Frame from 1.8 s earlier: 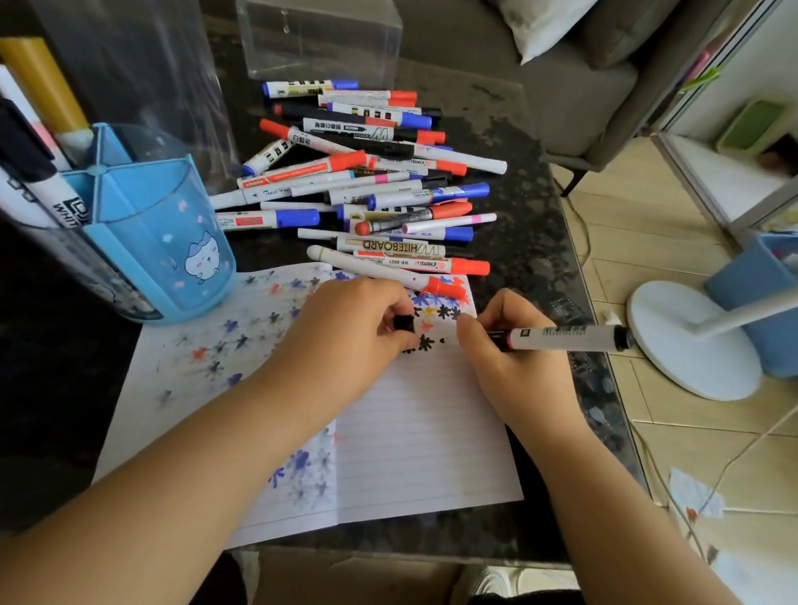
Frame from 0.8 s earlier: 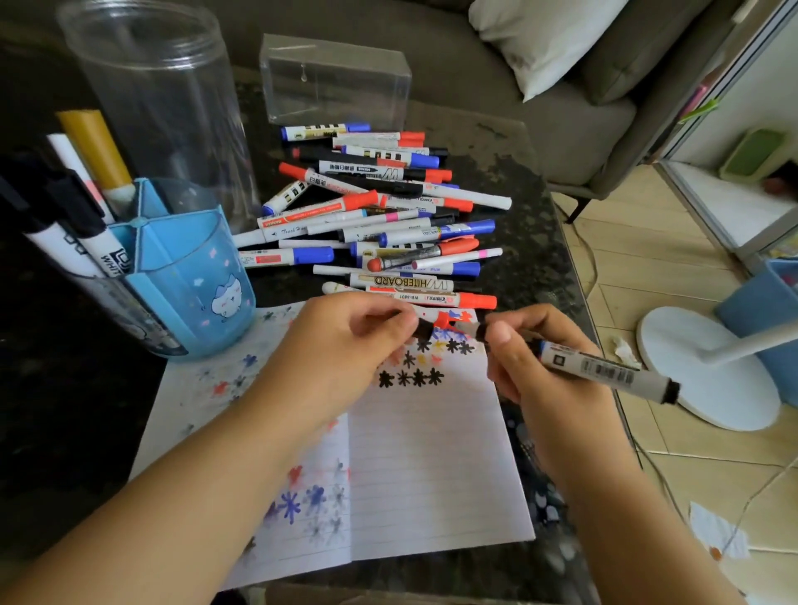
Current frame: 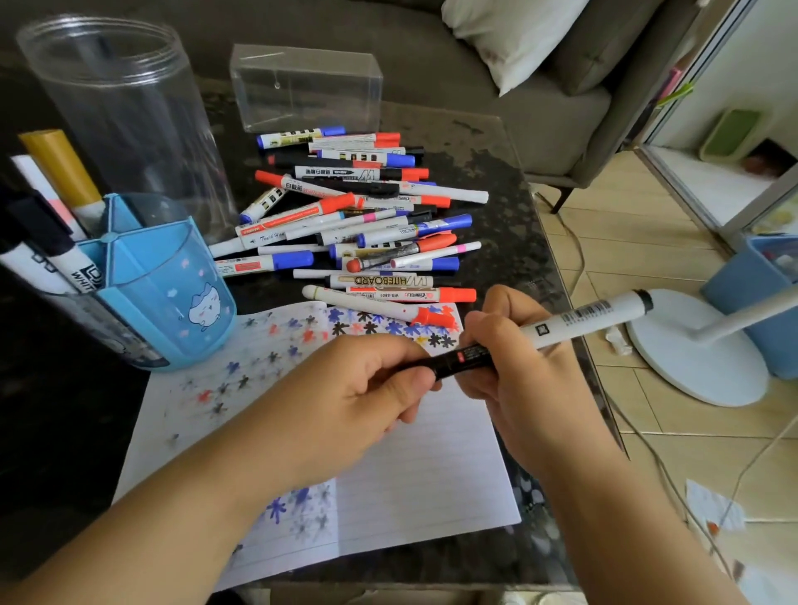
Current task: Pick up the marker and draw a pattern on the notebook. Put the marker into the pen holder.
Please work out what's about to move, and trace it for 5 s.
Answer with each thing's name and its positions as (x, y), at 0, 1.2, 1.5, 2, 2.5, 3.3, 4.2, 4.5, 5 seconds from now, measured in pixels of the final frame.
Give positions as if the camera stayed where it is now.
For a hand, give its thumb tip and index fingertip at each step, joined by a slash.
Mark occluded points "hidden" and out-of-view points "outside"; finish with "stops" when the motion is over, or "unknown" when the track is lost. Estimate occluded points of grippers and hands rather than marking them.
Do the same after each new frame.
black-capped whiteboard marker with yellow lettering: (384, 281) (384, 281) (384, 281) (384, 281) (384, 281) (384, 281) (467, 368) (450, 414) (466, 403)

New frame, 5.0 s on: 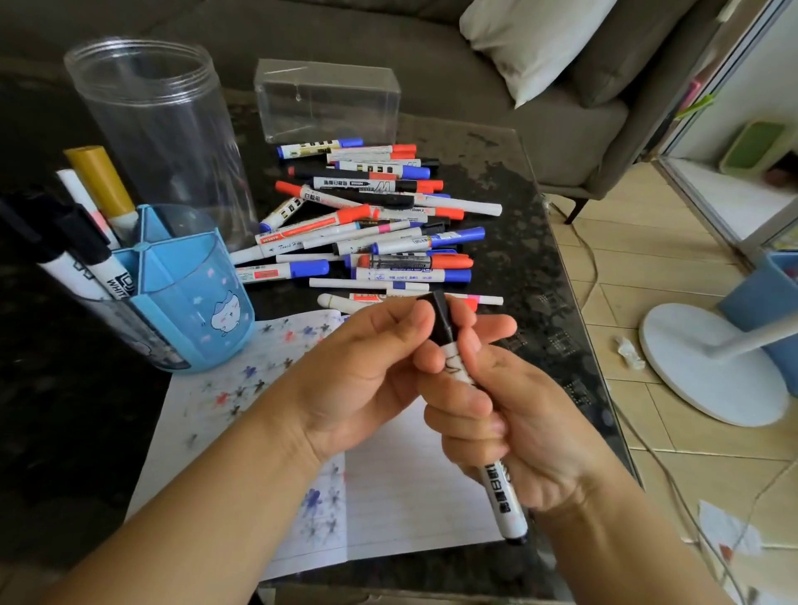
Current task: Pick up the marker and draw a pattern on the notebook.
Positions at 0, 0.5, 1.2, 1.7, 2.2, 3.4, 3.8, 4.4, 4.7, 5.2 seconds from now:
black-capped whiteboard marker with yellow lettering: (475, 418) (430, 333) (438, 369) (530, 366) (545, 377) (536, 373) (542, 371) (517, 326) (488, 320) (420, 322)
left hand: (453, 307)/(489, 331) (427, 307)/(454, 324) (406, 290)/(430, 302) (422, 341)/(420, 330) (425, 374)/(420, 360) (422, 377)/(420, 365) (419, 361)/(416, 348) (376, 321)/(395, 312) (386, 340)/(406, 354) (347, 332)/(355, 349)
right hand: (441, 321)/(414, 357) (419, 333)/(419, 324) (413, 357)/(426, 404) (487, 346)/(460, 330) (457, 355)/(471, 372) (461, 362)/(488, 387) (470, 355)/(495, 379) (458, 300)/(470, 329) (427, 302)/(461, 335) (387, 291)/(385, 339)

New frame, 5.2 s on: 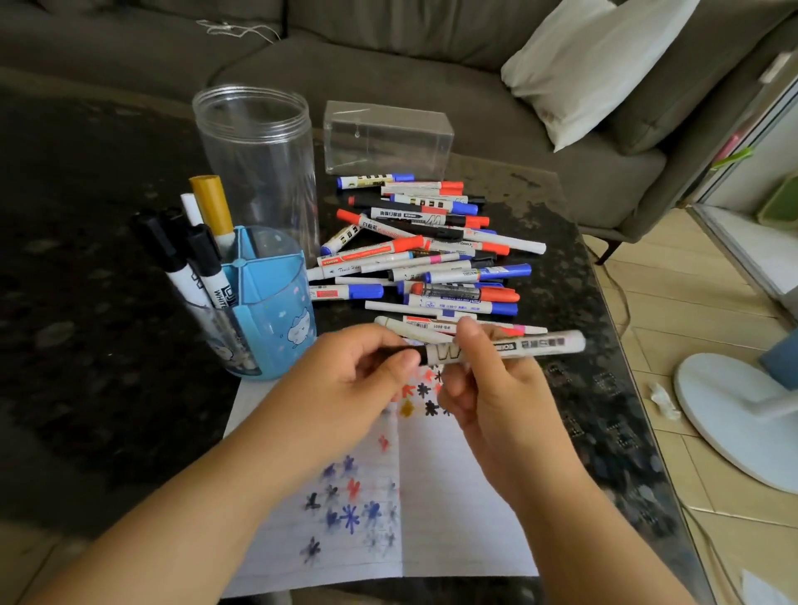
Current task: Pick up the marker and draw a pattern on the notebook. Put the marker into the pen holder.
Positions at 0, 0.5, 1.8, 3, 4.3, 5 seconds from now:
black-capped whiteboard marker with yellow lettering: (493, 351) (293, 347) (198, 262) (222, 283) (219, 273) (219, 273)
black-capped whiteboard marker with barcode: (428, 266) (428, 266) (428, 266) (428, 266) (428, 266) (489, 433)
blue pen holder: (258, 307) (258, 307) (258, 307) (257, 327) (264, 309) (264, 309)
left hand: (419, 355)/(425, 371) (276, 361)/(265, 363) (175, 293)/(174, 263) (205, 282)/(196, 239) (432, 306)/(433, 286) (463, 333)/(478, 346)
right hand: (461, 320)/(455, 364) (257, 370)/(261, 354) (137, 201)/(175, 206) (163, 210)/(170, 184) (470, 275)/(467, 263) (485, 351)/(442, 376)

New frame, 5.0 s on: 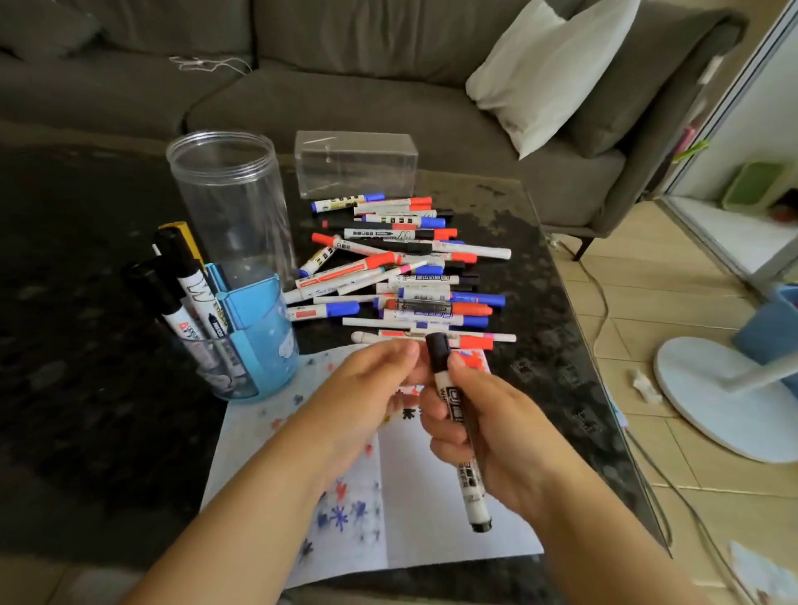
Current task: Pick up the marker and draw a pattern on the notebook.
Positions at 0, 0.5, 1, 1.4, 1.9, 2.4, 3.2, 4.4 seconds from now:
black-capped whiteboard marker with barcode: (459, 430) (467, 439) (474, 430) (544, 387) (559, 407) (563, 405) (574, 381) (419, 437)
left hand: (424, 341)/(442, 352) (433, 344)/(476, 345) (422, 348)/(432, 350) (439, 396)/(434, 376) (455, 407)/(453, 393) (454, 409)/(448, 396) (439, 357)/(450, 361) (247, 388)/(242, 373)
right hand: (445, 356)/(407, 381) (422, 373)/(398, 394) (448, 394)/(442, 421) (498, 388)/(483, 375) (485, 386)/(504, 403) (502, 393)/(528, 415) (533, 356)/(530, 379) (338, 426)/(321, 398)

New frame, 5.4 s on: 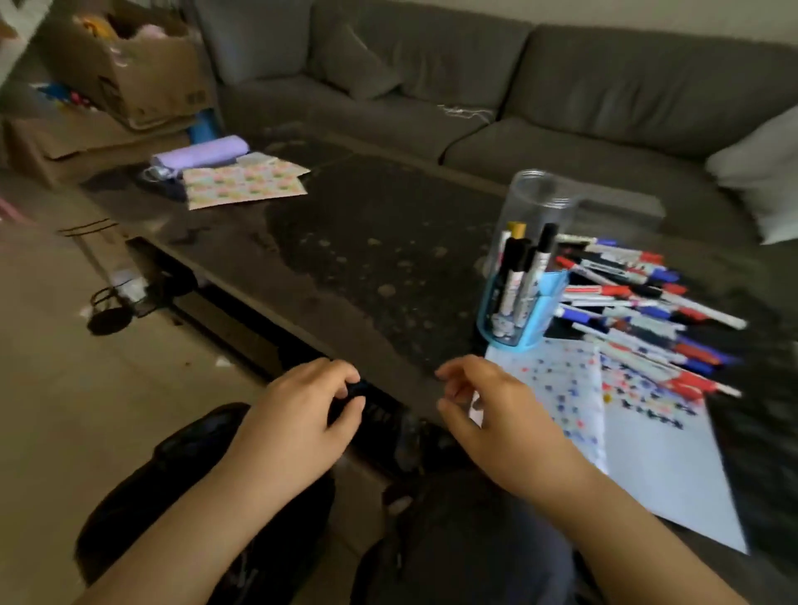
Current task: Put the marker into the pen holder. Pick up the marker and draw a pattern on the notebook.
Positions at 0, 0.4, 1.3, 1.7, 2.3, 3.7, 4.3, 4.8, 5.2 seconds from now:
black-capped whiteboard marker with barcode: hidden hidden (644, 323) (741, 300) (729, 435) (789, 453) (796, 455) (788, 455) (796, 453)
left hand: (367, 394)/(366, 374) (657, 364)/(655, 344) (669, 338)/(666, 324) (699, 329)/(710, 324) (718, 363)/(762, 384) (691, 420)/(690, 408) (687, 424)/(686, 408) stops
right hand: (434, 398)/(425, 373) (667, 381)/(666, 362) (679, 330)/(679, 328) (771, 294)/(775, 292) (728, 377)/(707, 382) (710, 417)/(716, 427) (721, 428)/(738, 450) (712, 421)/(724, 442) (721, 424)/(733, 446)

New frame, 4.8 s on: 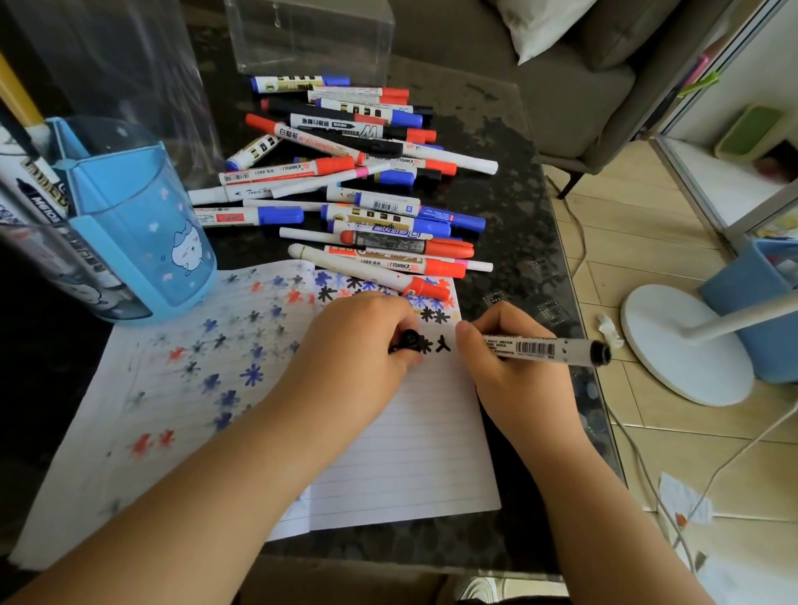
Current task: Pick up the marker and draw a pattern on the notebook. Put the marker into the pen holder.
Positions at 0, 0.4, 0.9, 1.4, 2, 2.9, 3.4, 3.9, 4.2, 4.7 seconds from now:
black-capped whiteboard marker with barcode: (534, 349) (542, 343) (588, 332) (531, 319) (422, 265) outside outside stops
slim white marker with black cap: hidden hidden hidden hidden hidden hidden hidden (409, 174) (401, 177) (469, 212)
blue pen holder: (118, 225) (118, 225) (118, 225) (118, 225) (118, 225) (95, 242) (104, 212) (103, 223) stops
left hand: (427, 343)/(426, 320) (425, 347)/(425, 328) (386, 279)/(408, 286) (409, 323)/(401, 379) (349, 252)/(364, 269) (15, 275)/outside (228, 263)/(240, 241) (354, 217)/(359, 187) (352, 215)/(357, 190) (364, 209)/(378, 195)
right hand: (457, 327)/(470, 356) (467, 327)/(481, 355) (509, 284)/(497, 315) (462, 285)/(498, 339) (489, 228)/(463, 254) (17, 59)/(49, 100) (273, 190)/(259, 164) (441, 173)/(432, 158) (418, 181)/(421, 173) (490, 121)/(455, 128)

